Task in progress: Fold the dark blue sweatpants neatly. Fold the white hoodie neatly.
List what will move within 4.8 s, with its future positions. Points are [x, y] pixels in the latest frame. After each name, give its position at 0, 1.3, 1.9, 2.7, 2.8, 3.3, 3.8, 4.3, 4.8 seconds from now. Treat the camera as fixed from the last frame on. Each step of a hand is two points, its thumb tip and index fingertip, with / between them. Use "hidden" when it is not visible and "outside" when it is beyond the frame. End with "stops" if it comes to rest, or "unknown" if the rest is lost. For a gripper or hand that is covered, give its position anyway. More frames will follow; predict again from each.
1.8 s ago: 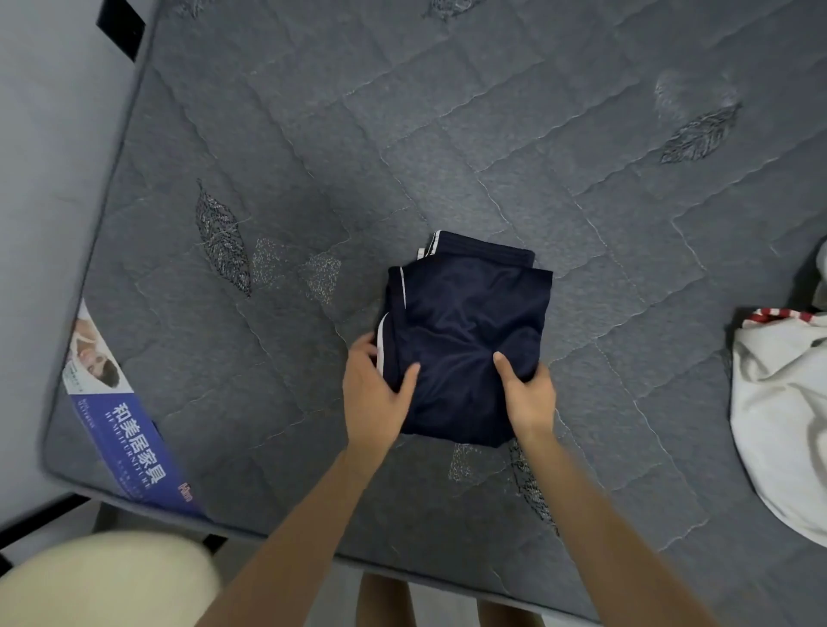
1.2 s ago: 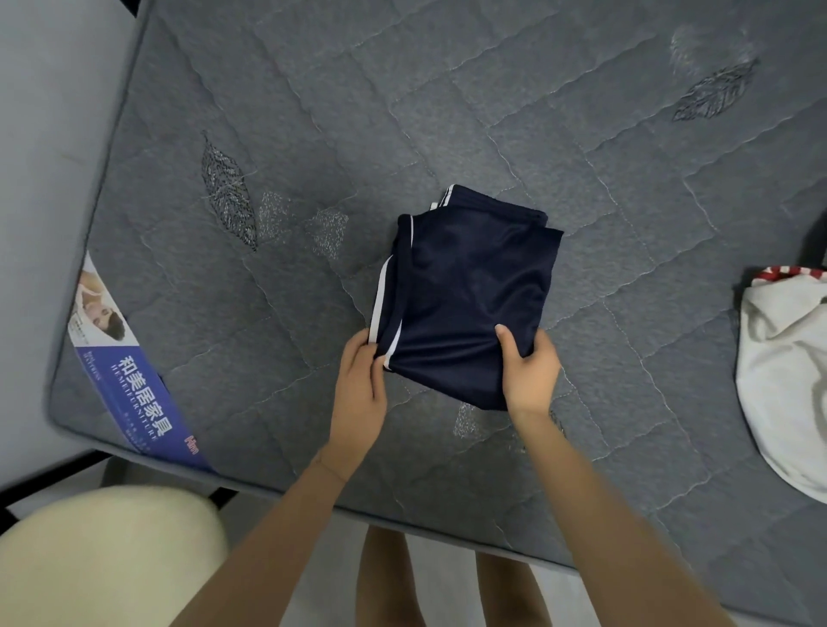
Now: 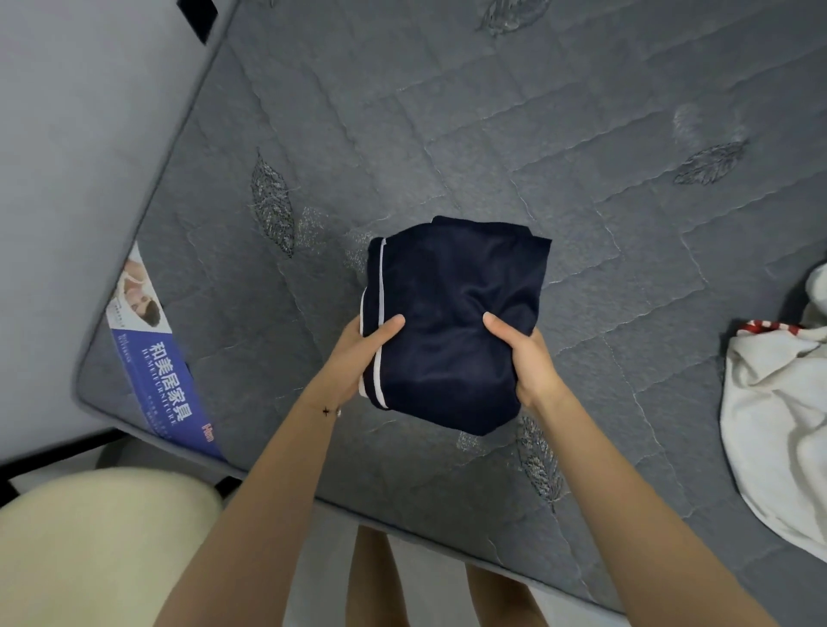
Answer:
dark blue sweatpants: [452, 323] [200, 354] [202, 347] stops
white hoodie with red stripes: [779, 433] [779, 433] [779, 433] [779, 433] [779, 433] [779, 433] [779, 433] [779, 433] outside
left hand: [406, 317]/[400, 307] [146, 341]/[139, 328] [183, 322]/[163, 274] outside outside outside outside outside outside
right hand: [479, 317]/[481, 303] [222, 364]/[245, 352] [265, 360]/[314, 322] outside outside outside outside outside outside

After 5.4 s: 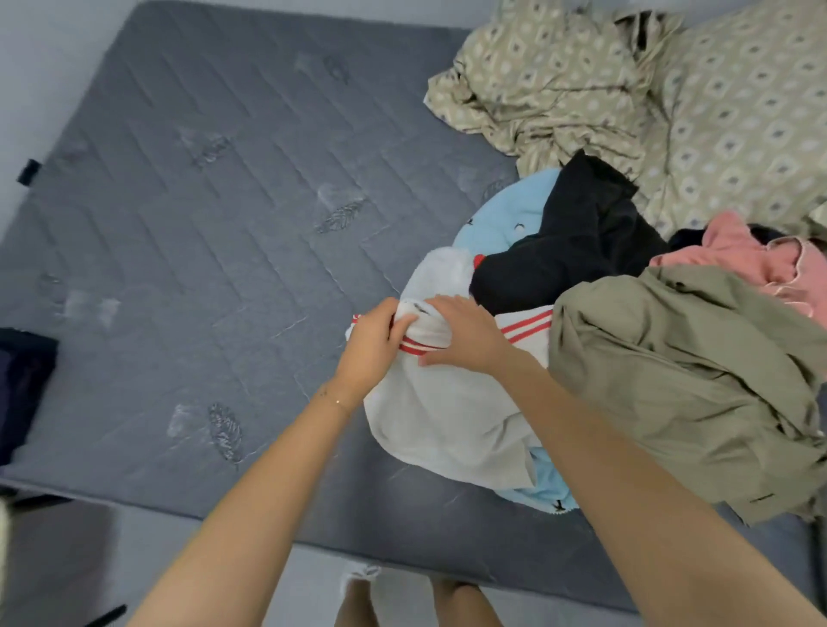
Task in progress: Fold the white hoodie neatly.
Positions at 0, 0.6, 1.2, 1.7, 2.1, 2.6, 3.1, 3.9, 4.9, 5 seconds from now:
white hoodie with red stripes: [446, 381] [321, 369] [147, 339] [161, 356] [173, 361] [149, 346] [91, 316] outside [216, 374] [223, 377]
left hand: [406, 312]/[396, 330] [115, 253]/[82, 285] outside outside outside outside outside unknown
right hand: [416, 358]/[424, 304] [165, 282]/[177, 293] outside outside outside/[48, 260] outside/[6, 232] outside unknown

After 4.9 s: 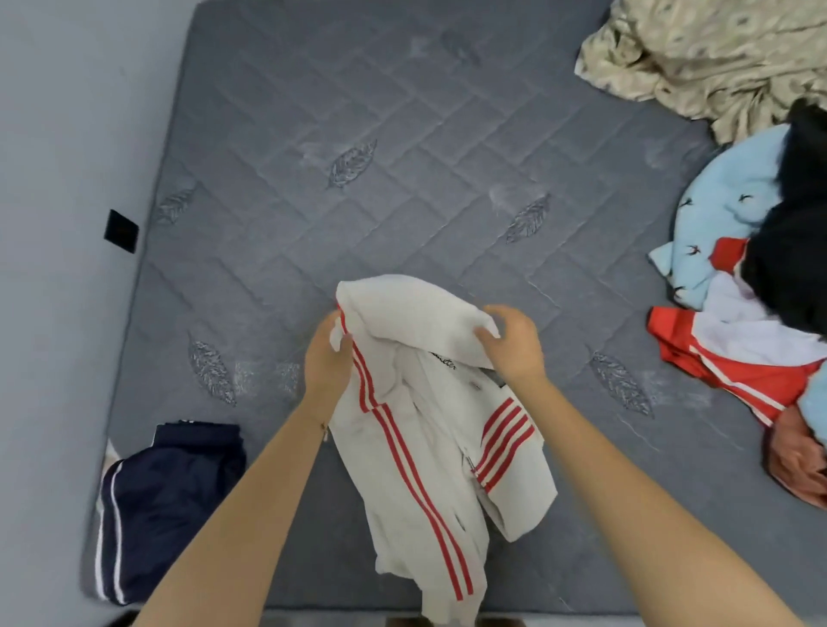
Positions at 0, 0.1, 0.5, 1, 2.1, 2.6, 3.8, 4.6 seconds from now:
white hoodie with red stripes: [426, 427] [423, 422] [419, 415] [417, 369] [441, 380] [449, 366] [527, 353] [522, 347]
left hand: [350, 331]/[341, 311] [364, 348]/[356, 325] [378, 330]/[369, 309] [355, 250]/[354, 253] [471, 288]/[478, 286] [506, 327]/[513, 297] [699, 359]/[701, 365] [673, 359]/[675, 363]
right hand: [475, 329]/[482, 312] [482, 357]/[494, 340] [458, 351]/[492, 329] [475, 252]/[475, 263] [499, 353]/[500, 363] [553, 361]/[562, 379] [700, 381]/[716, 390] [757, 416]/[761, 420]

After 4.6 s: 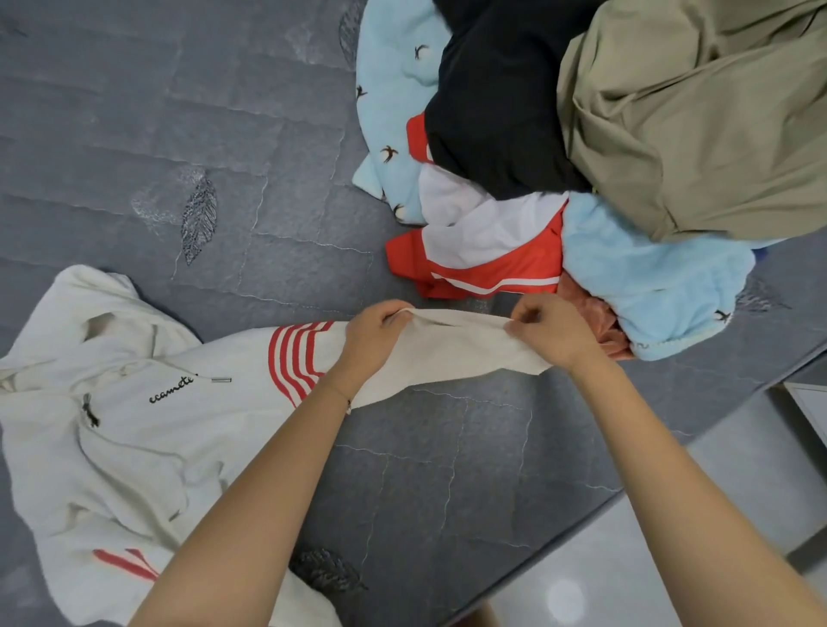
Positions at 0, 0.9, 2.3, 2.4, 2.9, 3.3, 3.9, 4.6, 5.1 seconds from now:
white hoodie with red stripes: [162, 452] [149, 469] [84, 534] [77, 542] [122, 518] [141, 503] [49, 550] [62, 544] [61, 536]
left hand: [405, 312]/[415, 310] [283, 375]/[257, 342] outside outside [12, 575]/outside [35, 573]/[43, 557] outside outside outside
right hand: [510, 329]/[513, 333] [332, 359]/[336, 313] [15, 541]/[28, 525] outside [25, 558]/[31, 519] [29, 543]/outside outside outside outside

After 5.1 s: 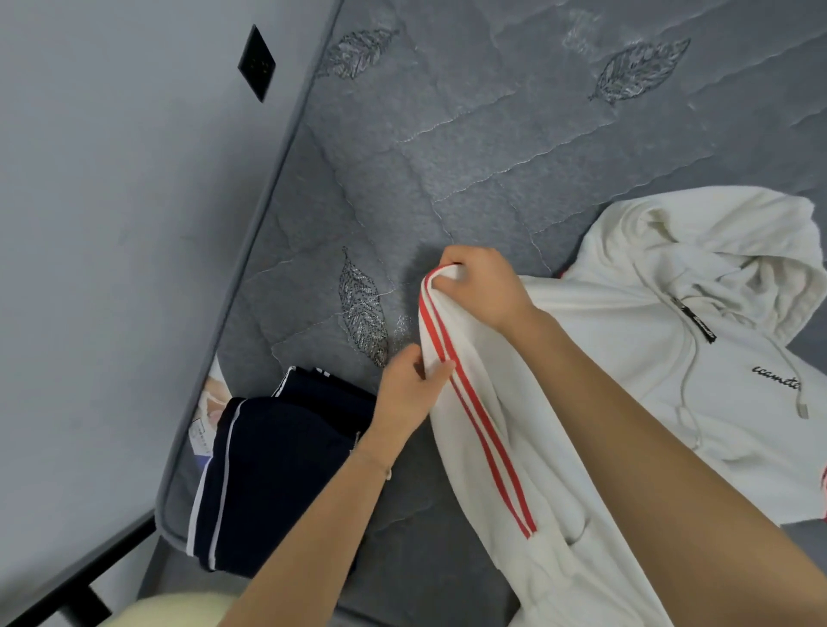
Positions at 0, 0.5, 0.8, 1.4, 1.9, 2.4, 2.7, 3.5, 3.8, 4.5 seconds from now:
white hoodie with red stripes: [646, 407] [644, 411] [644, 410] [639, 413] [632, 401] [624, 404] [634, 403] [613, 416] stops
left hand: [447, 361]/[434, 373] [390, 308]/[401, 324] [386, 311]/[379, 320] [341, 286]/[357, 295] [280, 316]/[278, 311] [230, 292]/[250, 288] [242, 295]/[258, 282] [515, 387]/[511, 338] [606, 491]/[600, 436] [582, 615]/[567, 594]
right hand: [436, 277]/[439, 279] [432, 320]/[391, 291] [417, 281]/[417, 282] [370, 292]/[351, 266] [335, 273]/[361, 288] [323, 255]/[350, 280] [341, 263]/[353, 256] [571, 393]/[601, 348] [653, 489]/[688, 438] [666, 609]/[670, 572]

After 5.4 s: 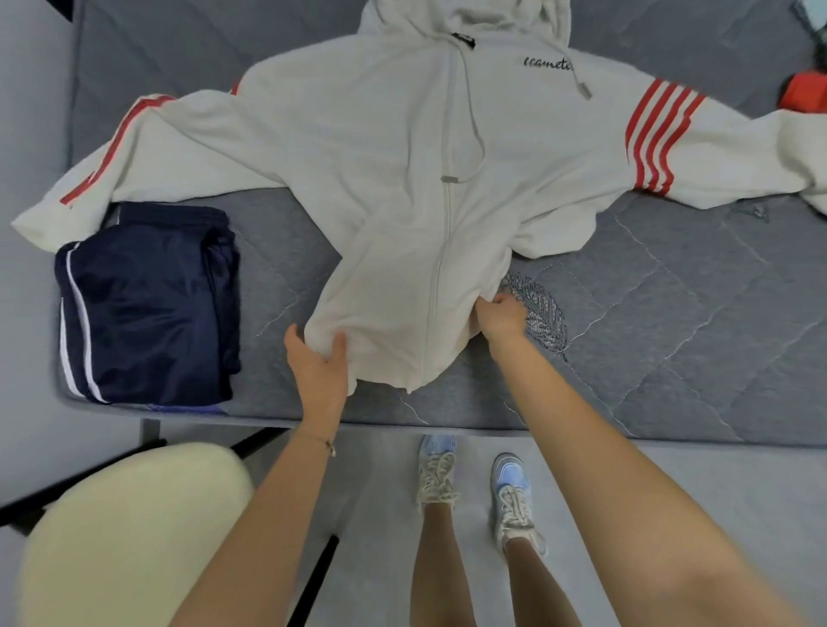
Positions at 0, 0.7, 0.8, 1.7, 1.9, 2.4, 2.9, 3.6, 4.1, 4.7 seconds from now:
white hoodie with red stripes: [439, 181] [455, 204] [458, 205] [456, 193] [462, 196] [461, 195] [471, 211] [469, 210] [461, 203] [477, 211]
left hand: [342, 332]/[302, 324] [367, 352]/[353, 356] [378, 359]/[353, 353] [497, 330]/[492, 342] [495, 323]/[503, 329] [492, 314]/[492, 333] [600, 357]/[608, 341] [541, 379]/[528, 346] [399, 402]/[366, 400] [350, 373]/[352, 378]
right hand: [475, 295]/[476, 304] [605, 321]/[617, 343] [615, 329]/[634, 346] [554, 344]/[538, 322] [539, 324]/[528, 331] [550, 315]/[542, 308] [733, 353]/[745, 352] [669, 362]/[700, 353] [647, 346]/[655, 361] [723, 317]/[718, 330]

